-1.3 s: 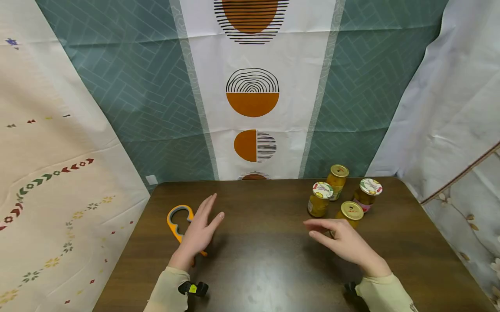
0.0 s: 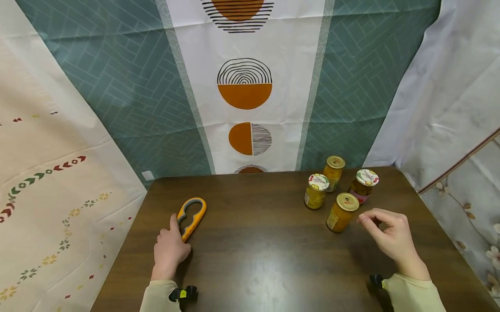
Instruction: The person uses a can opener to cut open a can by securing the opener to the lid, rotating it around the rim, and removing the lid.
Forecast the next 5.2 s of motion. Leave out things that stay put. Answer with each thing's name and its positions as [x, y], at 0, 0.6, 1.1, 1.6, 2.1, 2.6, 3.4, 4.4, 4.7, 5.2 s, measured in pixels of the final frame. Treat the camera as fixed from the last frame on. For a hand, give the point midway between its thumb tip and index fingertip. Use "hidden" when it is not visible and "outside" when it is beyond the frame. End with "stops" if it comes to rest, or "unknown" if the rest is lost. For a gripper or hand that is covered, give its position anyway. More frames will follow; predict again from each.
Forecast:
orange and gray jar opener: [189, 220] [190, 218] [194, 206] [216, 193] [227, 198] [232, 202] [260, 210] [267, 223] [267, 224] [268, 217]
glass jar of orange preserve: [341, 215] [341, 215] [341, 215] [340, 214] [341, 214] [340, 214] [278, 226] [265, 234] [266, 235] [266, 230]
gold metal jar lid: [348, 202] [348, 202] [348, 202] [347, 202] [347, 202] [347, 202] [277, 213] [264, 221] [264, 222] [265, 216]
left hand: [176, 230] [173, 232] [176, 216] [195, 200] [202, 203] [207, 204] [232, 206] [240, 213] [239, 215] [236, 221]
right hand: [361, 220] [367, 215] [354, 203] [335, 213] [331, 212] [333, 214] [268, 228] [257, 234] [257, 234] [255, 228]

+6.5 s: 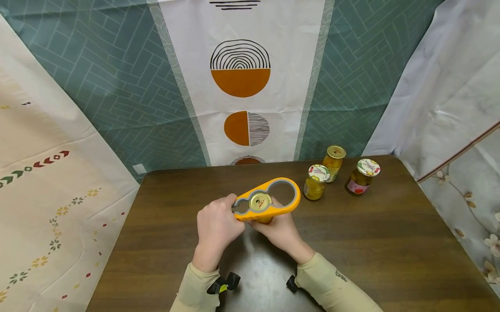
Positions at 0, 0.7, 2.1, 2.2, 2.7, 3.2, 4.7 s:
orange and gray jar opener: [263, 201] [251, 195] [241, 191] [240, 191] [243, 193] [250, 197] [252, 202]
glass jar of orange preserve: [263, 217] [265, 210] [234, 177] stops
gold metal jar lid: [260, 202] [247, 196] [238, 193] [237, 193] [241, 195] [247, 199] [249, 204]
left hand: [229, 218] [218, 215] [210, 212] [210, 213] [212, 214] [218, 214] [225, 203]
right hand: [250, 212] [253, 211] [236, 190] [235, 186] [254, 186] [245, 199] [244, 205]

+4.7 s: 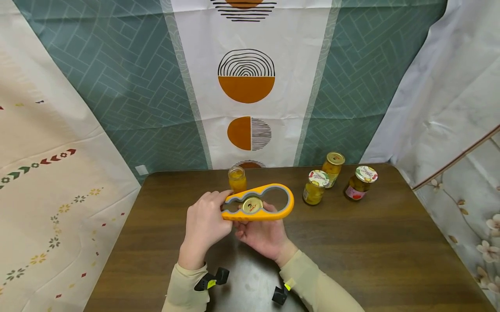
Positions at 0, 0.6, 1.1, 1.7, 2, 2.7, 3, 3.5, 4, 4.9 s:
orange and gray jar opener: [255, 204] [247, 198] [240, 189] [239, 186] [239, 187] [240, 189] [240, 189] [240, 188] [248, 191] [271, 196]
gold metal jar lid: [252, 205] [250, 205] [253, 205] [248, 210] [242, 212] stops
left hand: [229, 205] [218, 199] [218, 188] [217, 187] [217, 188] [219, 189] [219, 189] [220, 190] [227, 193] [250, 195]
right hand: [247, 206] [249, 204] [253, 200] [242, 212] [236, 213] [233, 212] [232, 213] [238, 213] [289, 211] [311, 187]

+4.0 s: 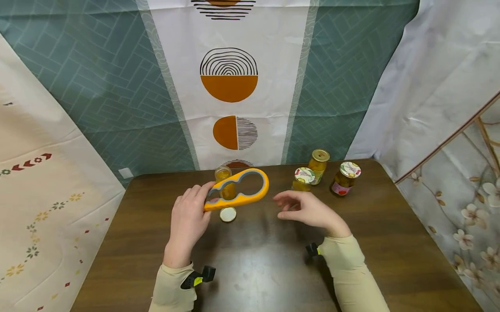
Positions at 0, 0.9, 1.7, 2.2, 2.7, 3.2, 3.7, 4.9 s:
orange and gray jar opener: [234, 191] [257, 195] [258, 198] [263, 208] [264, 210] [267, 205] [271, 204] [267, 204]
glass jar of yellow-green preserve: [301, 185] [301, 189] [278, 203] [264, 219] [264, 221] [268, 217] hidden hidden
white patterned jar lid: [305, 175] [304, 176] [278, 192] [262, 209] [263, 211] [267, 206] [271, 204] [266, 204]
left hand: [212, 193] [237, 195] [238, 199] [239, 201] [240, 202] [244, 202] stops
right hand: [276, 209] [297, 184] [268, 202] [252, 215] [253, 219] [257, 214] [260, 212] [256, 210]

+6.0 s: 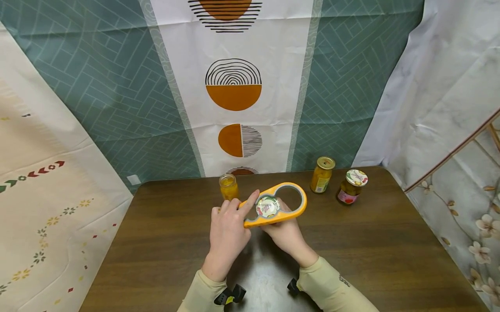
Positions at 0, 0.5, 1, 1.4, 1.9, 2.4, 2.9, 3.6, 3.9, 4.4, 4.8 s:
orange and gray jar opener: [269, 206] [269, 205] [265, 201] [254, 194] [248, 191] [245, 190] [246, 191] [249, 192] [252, 194] [258, 200] [261, 204]
glass jar of yellow-green preserve: hidden hidden [270, 217] [268, 212] [262, 203] [254, 193] [253, 190] stops
white patterned jar lid: [267, 207] [267, 206] [264, 202] [251, 195] [245, 193] [242, 192] [243, 192] [246, 194] [250, 195] [256, 202] [258, 204]
left hand: [247, 208] [247, 208] [241, 205] [232, 200] [224, 200] [222, 199] [222, 199] [225, 200] [230, 200] [236, 203] [237, 205]
right hand: [256, 213] [256, 212] [258, 210] [259, 209] [254, 198] [248, 190] [251, 190] [263, 187] [275, 184] [255, 197] [256, 199]

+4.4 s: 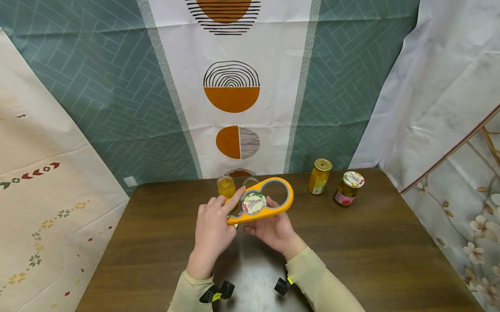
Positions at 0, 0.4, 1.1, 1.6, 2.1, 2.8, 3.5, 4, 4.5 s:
orange and gray jar opener: [256, 202] [259, 206] [259, 208] [259, 207] [256, 207] [256, 206] [249, 198] [244, 194] [244, 195]
white patterned jar lid: [254, 204] [256, 206] [255, 209] [256, 208] [254, 208] [255, 208] [267, 196] [258, 209] [254, 222]
left hand: [234, 205] [235, 207] [235, 206] [236, 207] [235, 206] [231, 205] [222, 200] [218, 198] [218, 198]
right hand: [253, 199] [254, 201] [253, 203] [255, 202] [254, 202] [255, 200] [263, 193] [251, 207] [248, 224]

